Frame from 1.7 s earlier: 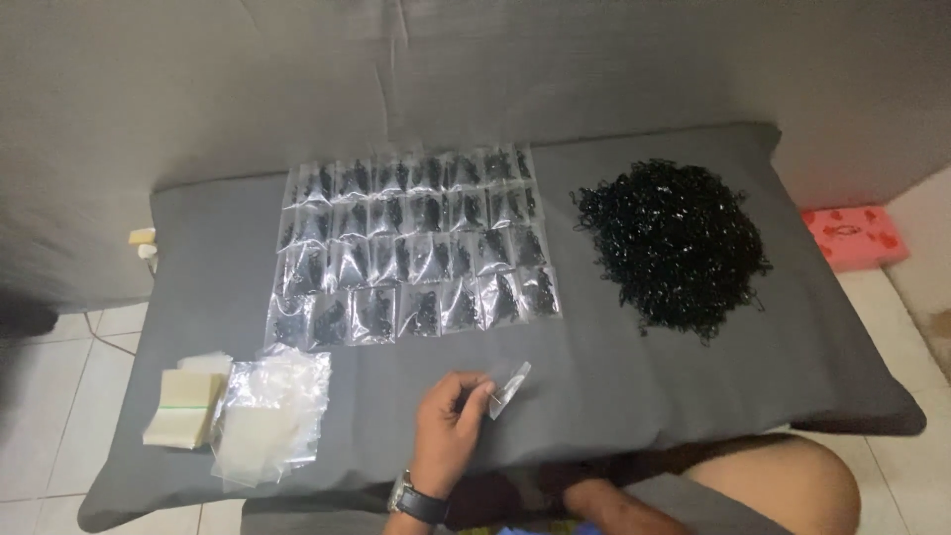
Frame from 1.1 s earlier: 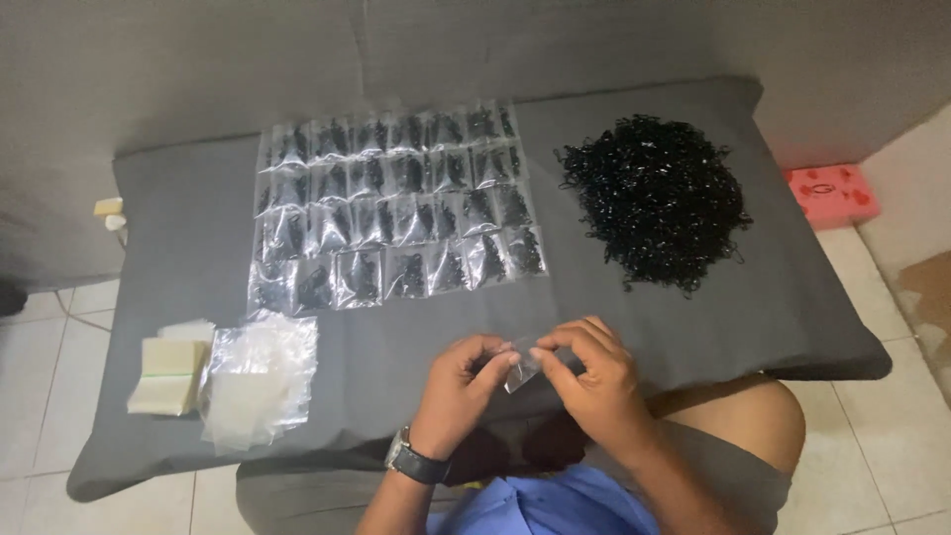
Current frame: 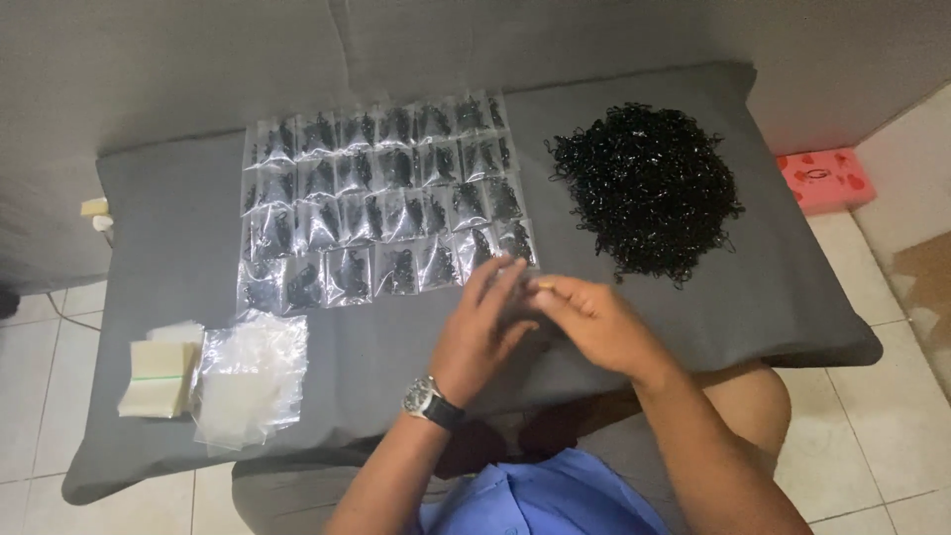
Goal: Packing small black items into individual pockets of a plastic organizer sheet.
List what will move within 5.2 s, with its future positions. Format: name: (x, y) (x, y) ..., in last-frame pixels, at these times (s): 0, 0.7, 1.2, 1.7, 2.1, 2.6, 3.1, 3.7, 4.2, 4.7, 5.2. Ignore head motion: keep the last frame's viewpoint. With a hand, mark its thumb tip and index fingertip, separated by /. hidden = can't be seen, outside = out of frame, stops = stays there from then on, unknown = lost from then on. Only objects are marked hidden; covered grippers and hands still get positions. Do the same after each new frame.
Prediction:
small clear plastic bag: (523, 293) (481, 284) stops
left hand: (528, 326)/(523, 259) (503, 297)/(479, 255) stops
right hand: (534, 297)/(514, 292) (632, 228)/(633, 222) (517, 257)/(513, 250) (509, 263)/(500, 259) (601, 243)/(620, 219) (612, 236)/(613, 231) (513, 263)/(506, 252) (607, 234)/(618, 210) (611, 230)/(611, 222) (517, 259)/(508, 249) (510, 256)/(502, 251)

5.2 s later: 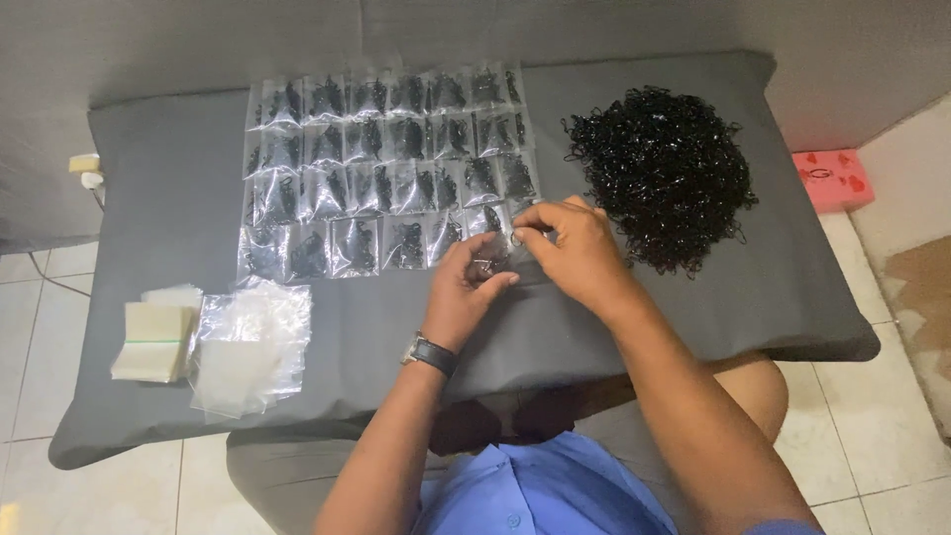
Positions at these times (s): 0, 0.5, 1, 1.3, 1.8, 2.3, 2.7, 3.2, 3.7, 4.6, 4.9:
right hand: (526, 232)/(518, 227) (615, 207)/(627, 181) (632, 203)/(635, 197) (562, 226)/(557, 215) (526, 233)/(518, 227) (543, 261)/(549, 237) (548, 252)/(552, 255) (537, 252)/(538, 230) (541, 257)/(541, 257) (528, 271)/(530, 249) (545, 270)/(552, 262)

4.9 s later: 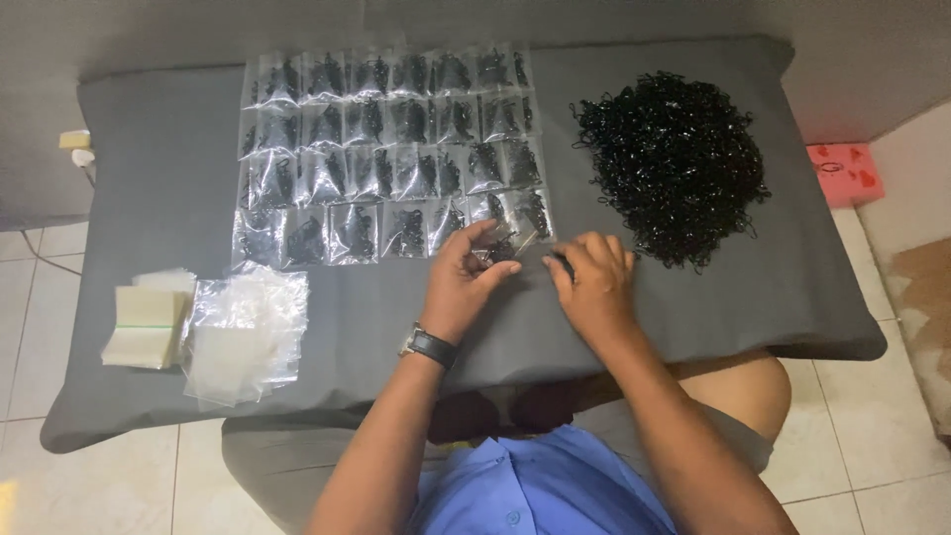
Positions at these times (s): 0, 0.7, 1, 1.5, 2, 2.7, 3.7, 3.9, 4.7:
small clear plastic bag: (496, 248) (498, 247) (501, 247) (498, 245) (507, 246) (499, 250) (512, 261) (507, 249) (507, 254)
left hand: (520, 264)/(491, 221) (518, 264)/(490, 221) (520, 267)/(493, 222) (516, 265)/(489, 222) (520, 269)/(495, 224) (520, 271)/(495, 223) (510, 268)/(498, 246) (512, 267)/(498, 235) (511, 274)/(507, 246)
right hand: (548, 261)/(556, 254) (541, 257)/(545, 257) (532, 222)/(532, 225) (652, 214)/(666, 199) (589, 214)/(587, 204) (522, 232)/(517, 225) (612, 205)/(623, 184) (637, 208)/(638, 203) (522, 229)/(512, 230)

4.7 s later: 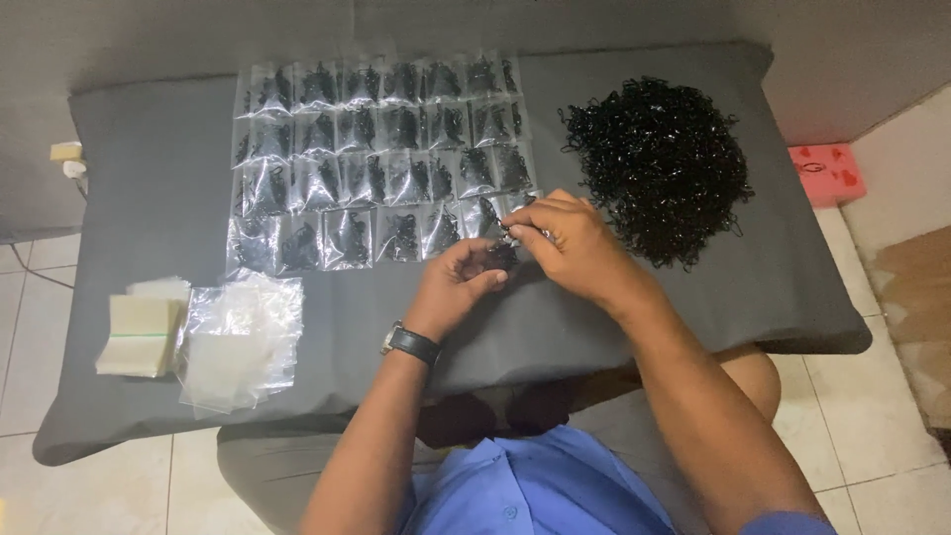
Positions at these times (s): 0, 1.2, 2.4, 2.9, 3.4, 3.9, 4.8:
small clear plastic bag: (501, 256) (488, 250) (476, 252) (461, 245) (467, 249) (474, 258) (476, 223)
left hand: (506, 276)/(501, 248) (489, 270)/(485, 244) (477, 266)/(473, 238) (465, 257)/(460, 234) (474, 264)/(471, 238) (482, 271)/(482, 240) (474, 255)/(469, 231)
right hand: (515, 230)/(506, 231) (536, 229)/(520, 214) (514, 234)/(508, 225) (509, 286)/(509, 271) (514, 265)/(520, 269) (507, 218)/(498, 221) (484, 183)/(485, 177)

